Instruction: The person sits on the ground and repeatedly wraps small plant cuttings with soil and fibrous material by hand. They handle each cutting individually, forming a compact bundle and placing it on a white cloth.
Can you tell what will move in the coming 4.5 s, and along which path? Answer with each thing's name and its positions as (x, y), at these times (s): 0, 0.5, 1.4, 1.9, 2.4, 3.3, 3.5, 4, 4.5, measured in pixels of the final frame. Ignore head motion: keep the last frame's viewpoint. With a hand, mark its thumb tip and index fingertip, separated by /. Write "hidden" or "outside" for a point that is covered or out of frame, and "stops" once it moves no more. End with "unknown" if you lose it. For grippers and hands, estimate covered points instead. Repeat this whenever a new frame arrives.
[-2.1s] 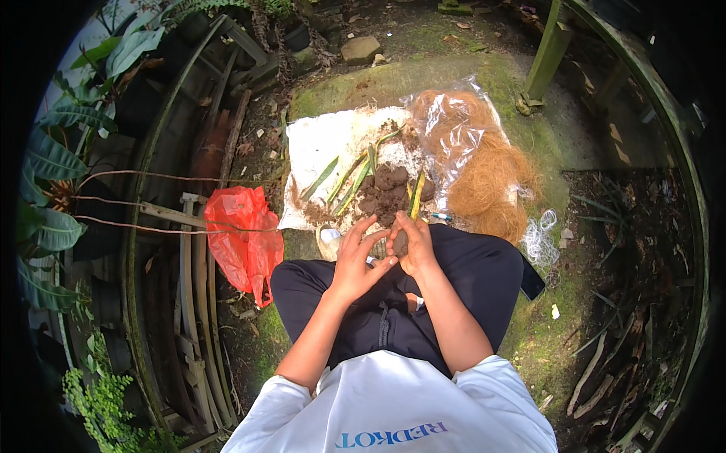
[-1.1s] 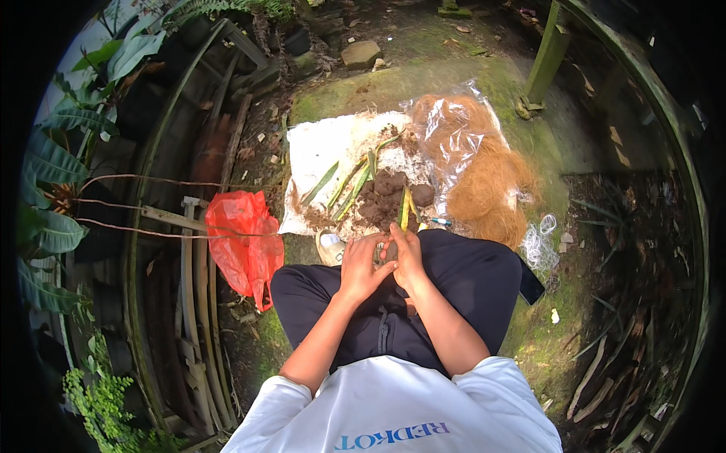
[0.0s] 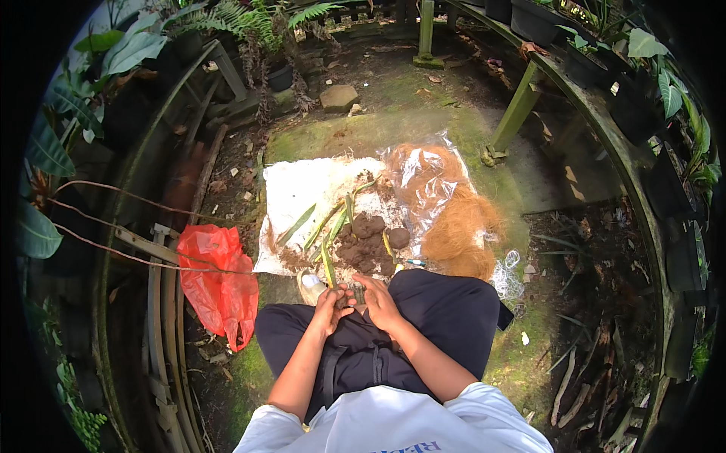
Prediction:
soil ball with leaf cutting: (341, 299) (343, 293) (336, 285) (338, 286) (344, 291) (343, 291) (340, 289) (350, 291) (354, 292)
small clump of dark soil: hidden hidden (387, 263) (379, 259) (377, 256) (366, 274) (374, 266) (374, 265) (373, 283)
left hand: (340, 290)/(345, 286) (341, 281)/(344, 282) (325, 276)/(336, 275) (339, 277)/(340, 276) (348, 280)/(348, 276) (349, 279)/(349, 278) (342, 275)/(343, 276) (347, 275)/(354, 275) (365, 288)/(366, 281)
right hand: (365, 291)/(355, 277) (386, 272)/(377, 274) (379, 273)/(384, 260) (372, 261)/(377, 253) (372, 256)/(369, 254) (359, 276)/(364, 271) (368, 265)/(374, 262) (364, 268)/(371, 256) (369, 288)/(369, 283)

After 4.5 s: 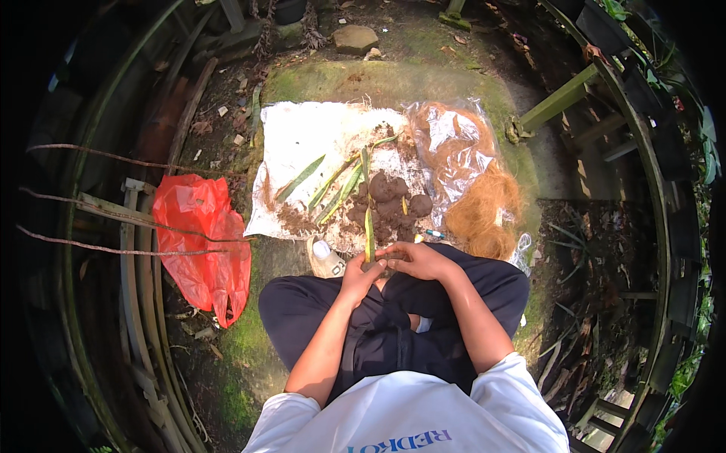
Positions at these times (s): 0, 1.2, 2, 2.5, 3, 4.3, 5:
soil ball with leaf cutting: (371, 265) (366, 257) (361, 253) (367, 255) (372, 262) (354, 262) (391, 250)
small clump of dark soil: (392, 257) (404, 238) (401, 249) (396, 261) (383, 268) (426, 233) hidden
left hand: (384, 263)/(383, 253) (357, 246)/(363, 245) (349, 241)/(358, 240) (354, 244)/(362, 235) (359, 246)/(372, 245) (325, 244)/(358, 251) (390, 252)/(390, 235)
right hand: (390, 263)/(388, 255) (398, 240)/(398, 236) (397, 253)/(398, 245) (395, 261)/(395, 257) (376, 275)/(380, 251) (420, 236)/(419, 222) (408, 253)/(381, 246)

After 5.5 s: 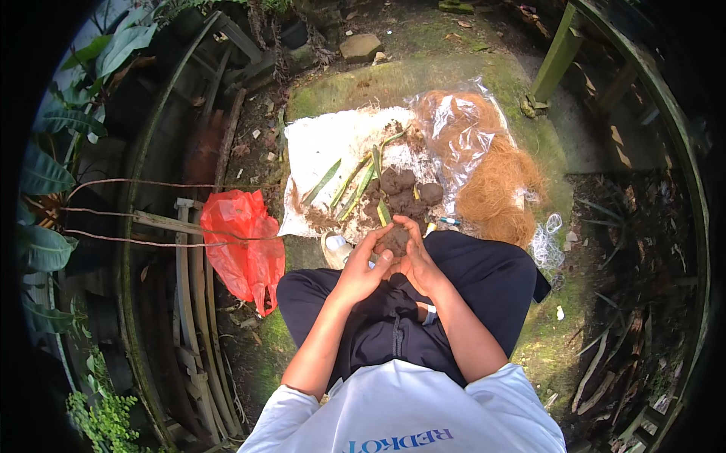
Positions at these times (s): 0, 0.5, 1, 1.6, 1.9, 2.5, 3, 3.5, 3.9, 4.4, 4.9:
soil ball with leaf cutting: (392, 241) (394, 246) (398, 245) (398, 246) (397, 249) (390, 249) (388, 245) (379, 255) (382, 255) (391, 260) (383, 257)
left hand: (393, 254)/(388, 227) (383, 245)/(390, 231) (408, 254)/(395, 228) (408, 269)/(401, 225) (409, 264)/(402, 234) (402, 255)/(397, 237) (404, 256)/(387, 232) (399, 278)/(382, 239) (401, 281)/(391, 231) (397, 283)/(392, 240) (396, 274)/(386, 240)
right hand: (412, 239)/(394, 219) (403, 251)/(390, 226) (411, 242)/(397, 228) (416, 233)/(402, 208) (409, 236)/(399, 220) (404, 241)/(398, 220) (418, 238)/(386, 224) (393, 240)/(377, 238) (400, 235)/(378, 232) (408, 233)/(375, 239) (411, 240)/(370, 242)

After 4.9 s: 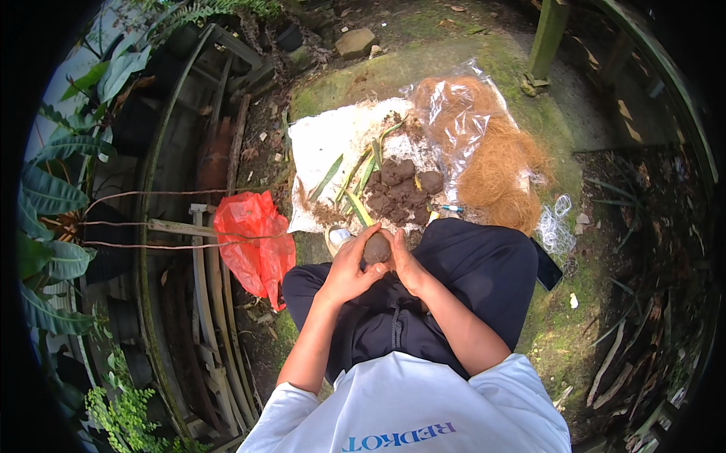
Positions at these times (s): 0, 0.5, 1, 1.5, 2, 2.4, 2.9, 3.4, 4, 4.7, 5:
soil ball with leaf cutting: (377, 248) (375, 250) (374, 253) (377, 250) (393, 242) (390, 248) (382, 253) (365, 246) (371, 252) (364, 260) (367, 261)
left hand: (389, 264)/(378, 231) (392, 265)/(377, 231) (369, 258)/(376, 233) (380, 263)/(349, 217) (364, 259)/(364, 230) (372, 257)/(374, 236) (362, 249)/(375, 238) (352, 238)/(367, 230) (367, 255)/(367, 237) (368, 270)/(360, 246) (375, 270)/(363, 246)
right hand: (402, 229)/(366, 234) (402, 228)/(362, 240) (395, 238)/(364, 242) (385, 248)/(371, 239) (376, 251)/(384, 233) (375, 252)/(381, 246) (371, 265)/(375, 234) (379, 239)/(377, 223) (382, 240)/(368, 229) (371, 262)/(357, 238) (373, 264)/(357, 243)

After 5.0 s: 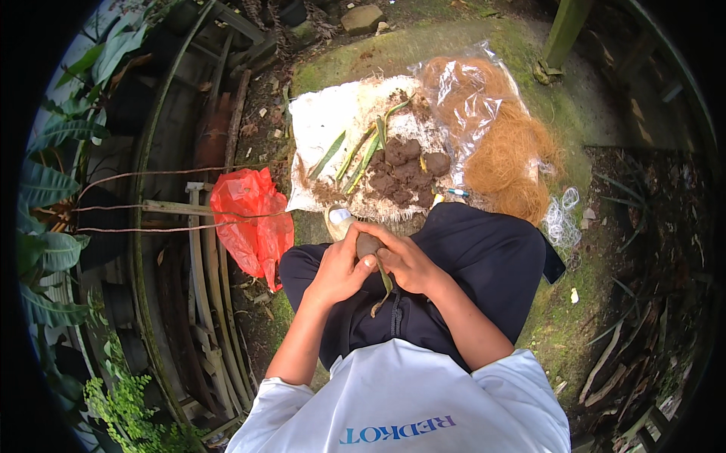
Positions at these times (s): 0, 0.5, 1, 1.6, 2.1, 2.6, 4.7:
soil ball with leaf cutting: (369, 246) (369, 257) (358, 229) (372, 242) (370, 235) (378, 242) (397, 246)
left hand: (377, 255)/(365, 229) (367, 262)/(371, 235) (356, 231)/(356, 216) (363, 239)/(375, 221) (356, 231)/(371, 222) (367, 236)/(370, 213) (403, 260)/(390, 233)
right hand: (376, 250)/(359, 226) (373, 261)/(358, 242) (382, 229)/(374, 210) (388, 243)/(368, 226) (384, 231)/(365, 222) (374, 242)/(372, 223) (401, 221)/(390, 230)

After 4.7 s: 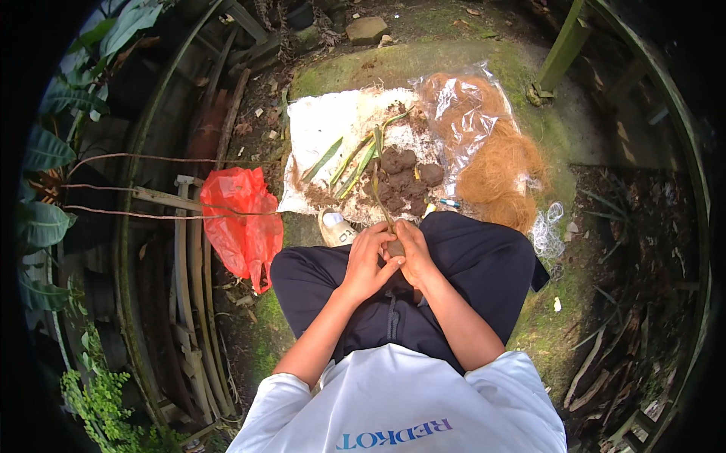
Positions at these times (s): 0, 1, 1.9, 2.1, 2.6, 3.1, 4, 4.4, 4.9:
soil ball with leaf cutting: (394, 245) (366, 222) (362, 205) (365, 204) (370, 199) (383, 210) (385, 210) (373, 222) (374, 208)
lump of dark soil: hidden hidden (394, 166) (396, 166) (415, 174) (401, 202) (404, 198) (437, 173) (387, 195)
left hand: (399, 260)/(388, 232) (358, 218)/(372, 214) (350, 201)/(362, 193) (351, 200)/(363, 192) (369, 190)/(373, 189) (395, 205)/(392, 197) (395, 202)/(396, 203) (370, 203)/(371, 207) (363, 187)/(376, 190)
right hand: (400, 221)/(387, 230) (357, 214)/(357, 200) (387, 173)/(384, 167) (386, 173)/(387, 164) (415, 169)/(417, 169) (402, 196)/(407, 200) (401, 183)/(405, 196) (431, 160)/(430, 168) (377, 189)/(373, 188)

